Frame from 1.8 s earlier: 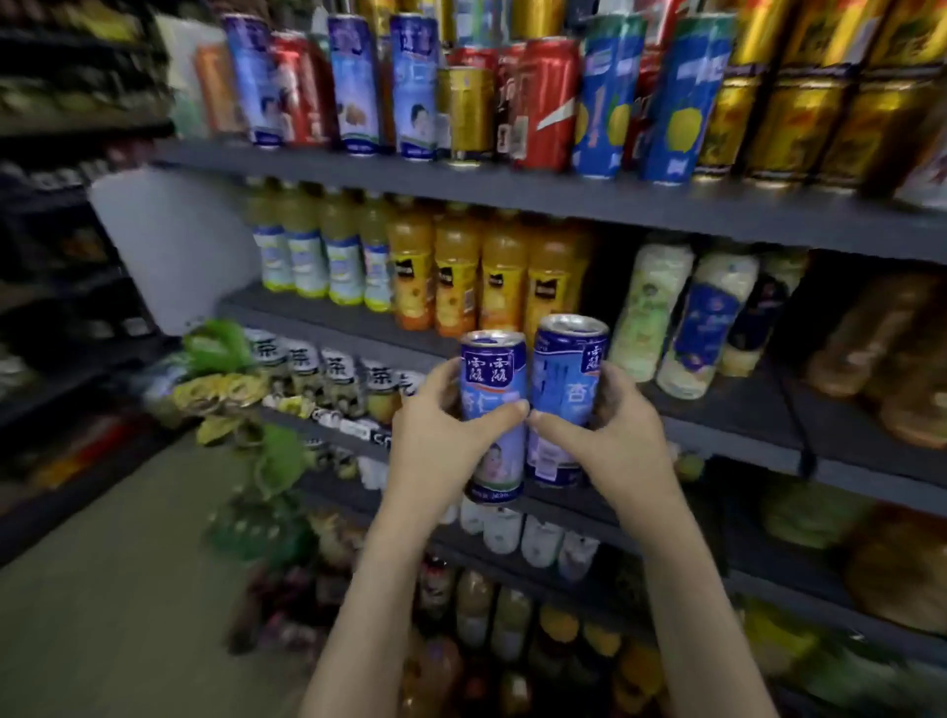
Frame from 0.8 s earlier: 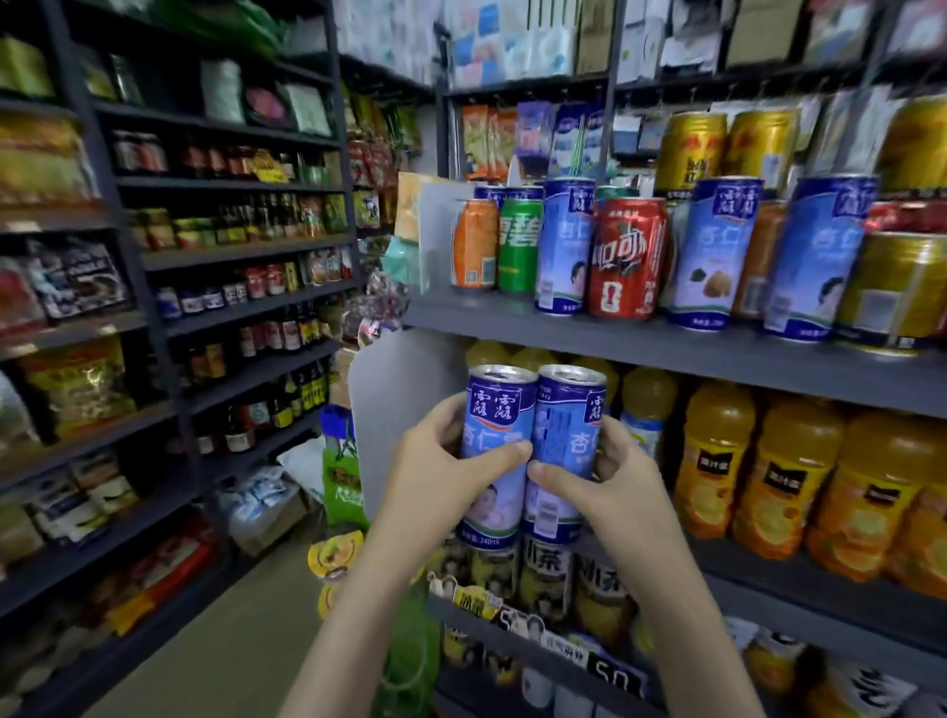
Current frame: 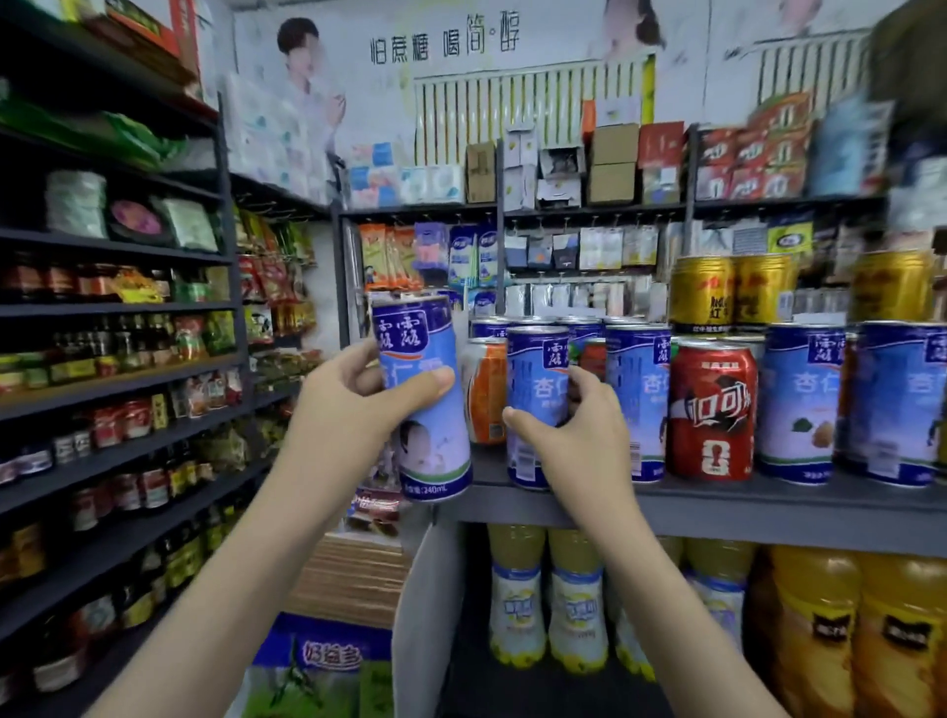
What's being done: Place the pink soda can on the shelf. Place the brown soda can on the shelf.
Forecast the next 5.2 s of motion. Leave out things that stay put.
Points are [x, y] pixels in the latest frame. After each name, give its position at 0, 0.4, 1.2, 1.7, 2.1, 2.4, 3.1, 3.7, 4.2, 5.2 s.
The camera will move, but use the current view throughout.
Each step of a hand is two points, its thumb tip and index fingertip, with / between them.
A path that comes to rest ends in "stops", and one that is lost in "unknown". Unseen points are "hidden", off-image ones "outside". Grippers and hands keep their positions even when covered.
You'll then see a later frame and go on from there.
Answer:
blue almond drink can: [423, 398] [441, 395] [481, 390] [484, 401] [492, 399] stops
blue almond drink can: [537, 406] [535, 398] [554, 395] stops
orange and white soda can: [485, 391] [485, 391] [485, 391] [485, 391] [485, 391] [485, 391] [485, 391] [477, 391] [447, 339] outside
left hand: [447, 381]/[438, 344] [462, 379]/[450, 341] [510, 382]/[487, 323] [522, 387]/[487, 355] [530, 384]/[485, 354] [469, 311]/[470, 301] [479, 375]/[502, 340] [493, 376]/[482, 329] [462, 330]/[431, 283] outside
right hand: [507, 406]/[562, 356] [509, 405]/[567, 333] [505, 328]/[521, 264] [601, 333]/[603, 289] [593, 344]/[593, 297] [601, 292]/[592, 271] [538, 292]/[511, 294] [452, 325]/[478, 331] [426, 321]/[443, 311] outside

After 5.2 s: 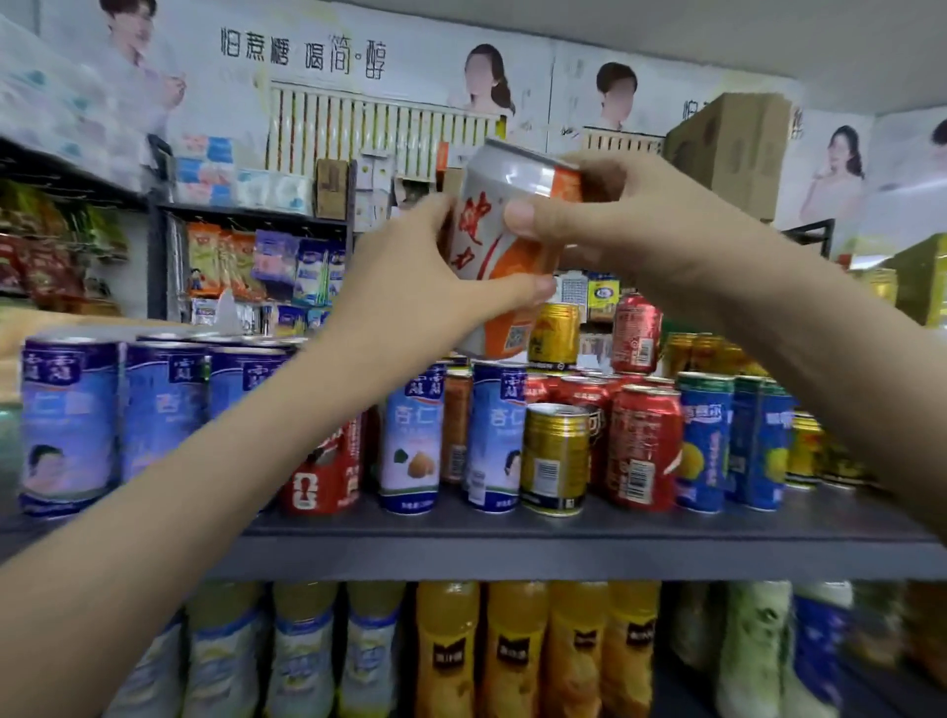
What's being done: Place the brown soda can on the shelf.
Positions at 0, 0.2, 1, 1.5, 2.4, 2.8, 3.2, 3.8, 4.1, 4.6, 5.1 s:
blue almond drink can: [68, 426] [68, 426] [68, 426] [68, 426] [68, 426] [68, 426] [68, 426] [68, 426] [68, 426] [62, 422] outside
blue almond drink can: [497, 437] [497, 437] [497, 437] [426, 409] [376, 518] [389, 596] [372, 685] [182, 573] outside outside [46, 298]
orange and white soda can: [506, 252] [573, 270] [610, 339] [584, 426] [475, 443] stops
left hand: [565, 278]/[504, 215] [620, 301]/[563, 229] [537, 396]/[491, 349] [461, 358]/[388, 288] [381, 469]/[375, 428] [406, 556]/[396, 481] [390, 667]/[371, 563] [40, 500]/[71, 454] outside [90, 406]/[78, 370] outside
right hand: [513, 223]/[499, 196] [579, 252]/[563, 215] [609, 297]/[608, 279] [566, 386]/[584, 358] [463, 421]/[507, 350] [351, 606]/[376, 519] [338, 710]/[361, 621] [110, 625]/[158, 496] outside/[38, 340] outside/[22, 258] [23, 287]/[85, 214]

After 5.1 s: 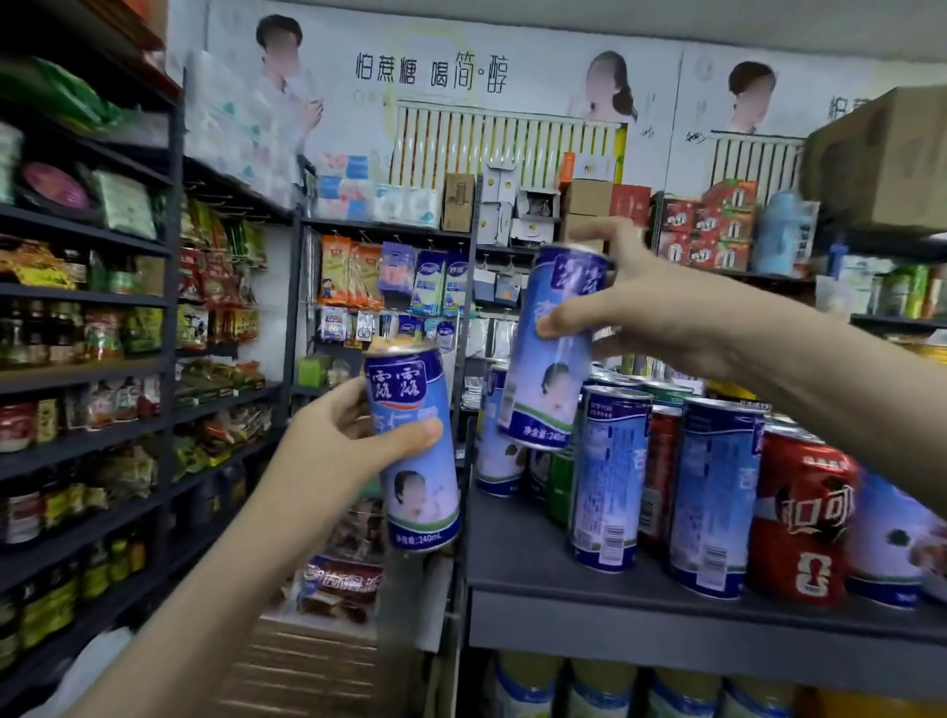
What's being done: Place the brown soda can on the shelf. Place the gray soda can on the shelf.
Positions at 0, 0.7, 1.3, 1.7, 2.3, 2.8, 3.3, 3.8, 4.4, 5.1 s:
blue almond drink can: [413, 447] [495, 468] [520, 465] stops
blue almond drink can: [610, 477] [610, 477] [610, 477] [610, 477] [601, 484] [585, 478] stops
blue almond drink can: [552, 346] [536, 359] [524, 368] hidden hidden hidden hidden hidden hidden hidden
green Sprite can: [562, 486] [562, 486] [562, 486] [579, 482] [603, 476] [623, 471] [641, 330] [787, 245] outside outside
left hand: [447, 440]/[425, 387] [531, 468]/[505, 413] [571, 441]/[527, 349] [609, 409]/[598, 368] [638, 415]/[629, 384] [601, 412]/[621, 389] [600, 416]/[612, 388] [669, 359]/[634, 288] outside outside
right hand: [540, 336]/[551, 254] [507, 400]/[510, 383] [610, 386]/[559, 381] [619, 406]/[564, 405] [608, 424]/[572, 409] [601, 440]/[537, 396] [636, 321]/[606, 287] [773, 228]/[755, 191] outside outside

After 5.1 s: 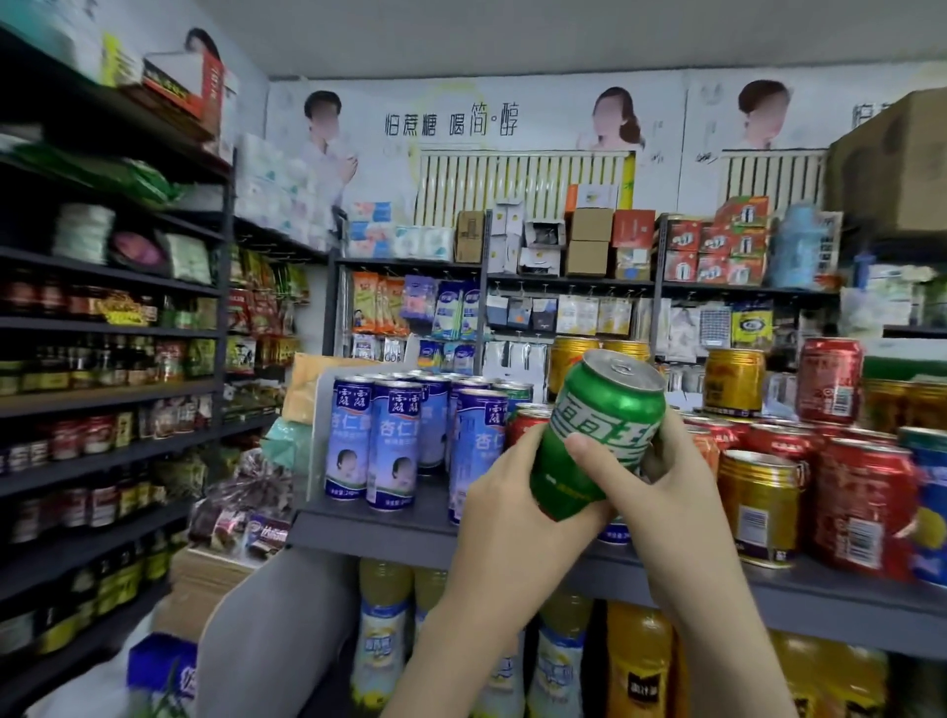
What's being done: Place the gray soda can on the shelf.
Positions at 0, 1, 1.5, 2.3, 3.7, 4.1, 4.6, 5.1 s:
green Sprite can: [595, 437] [748, 368] [715, 318] [694, 368] [688, 369] [682, 355] stops
left hand: [622, 503]/[591, 433] [659, 390]/[646, 362] [663, 338]/[661, 304] [644, 360]/[644, 342] [654, 354]/[651, 335] [656, 346]/[649, 328] [606, 389]/[601, 357] [513, 515]/[496, 472]
right hand: [567, 442]/[595, 391] [747, 362]/[731, 333] [707, 309]/[700, 291] [686, 357]/[678, 348] [687, 341]/[671, 317] [702, 342]/[684, 302] [626, 414]/[623, 365] [558, 533]/[589, 479]

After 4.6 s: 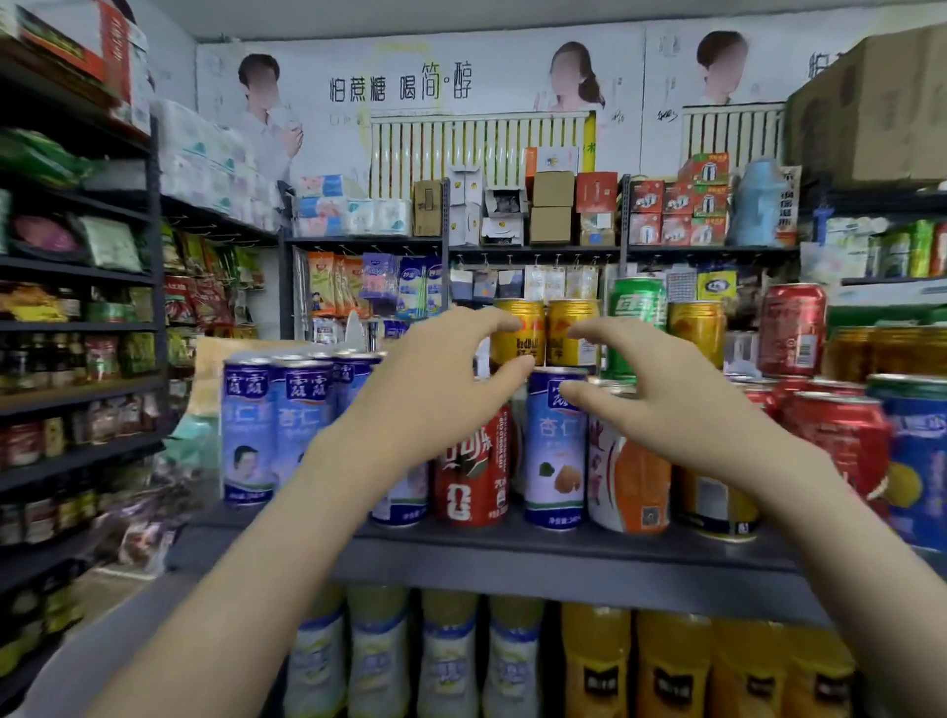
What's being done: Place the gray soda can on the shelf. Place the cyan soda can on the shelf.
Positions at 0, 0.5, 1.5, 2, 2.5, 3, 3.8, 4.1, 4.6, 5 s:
blue almond drink can: [300, 429] [300, 429] [300, 429] [303, 442] [337, 433] stops
blue almond drink can: [400, 481] [400, 481] [400, 481] [390, 448] [389, 445] [402, 382] [420, 396] [423, 388] [379, 423] [376, 424]
red Coca-Cola can: hidden hidden [369, 432] [369, 432] [369, 432] [383, 440] [384, 428] [322, 345] [92, 344] [97, 391]
left hand: [532, 353]/[529, 316] [430, 513]/[412, 461] [237, 346]/[259, 311] [333, 380]/[338, 370] [348, 380]/[366, 359] [417, 389]/[400, 381] [409, 404]/[420, 367] [351, 314]/[367, 286] [92, 305]/[168, 270] [141, 357]/[157, 305]
right hand: [558, 382]/[557, 323] [484, 530]/[519, 462] [368, 368]/[378, 346] [369, 391]/[378, 367] [365, 390]/[374, 371] [404, 330]/[409, 299] [432, 329]/[423, 304] [434, 320]/[427, 302] [360, 378]/[386, 344] [351, 384]/[401, 348]

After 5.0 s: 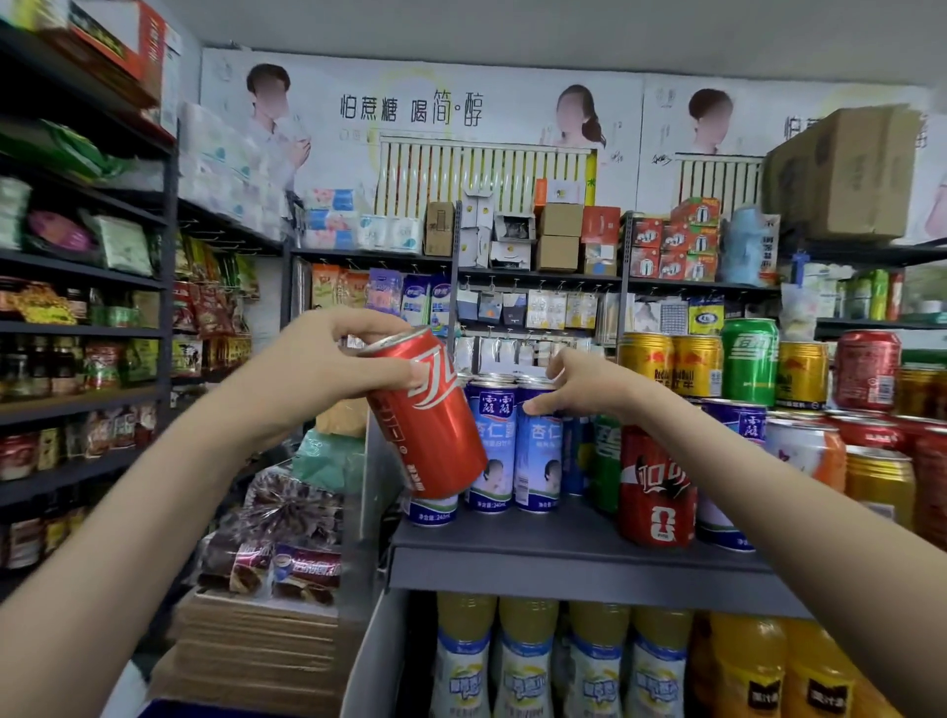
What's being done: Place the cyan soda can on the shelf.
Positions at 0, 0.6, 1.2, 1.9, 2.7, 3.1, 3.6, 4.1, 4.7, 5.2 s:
red Coca-Cola can: [423, 415] [526, 501] [585, 599] outside outside outside outside outside [923, 415] [910, 421]
left hand: [435, 382]/[429, 331] [537, 459]/[528, 407] [575, 582]/[564, 540] outside outside outside/[946, 376] outside outside outside outside
right hand: [522, 408]/[548, 374] [504, 492]/[500, 451] [586, 572]/[561, 540] outside outside outside [921, 370]/[895, 350] [932, 404]/[892, 378] [931, 432]/[871, 406] [932, 443]/[862, 422]

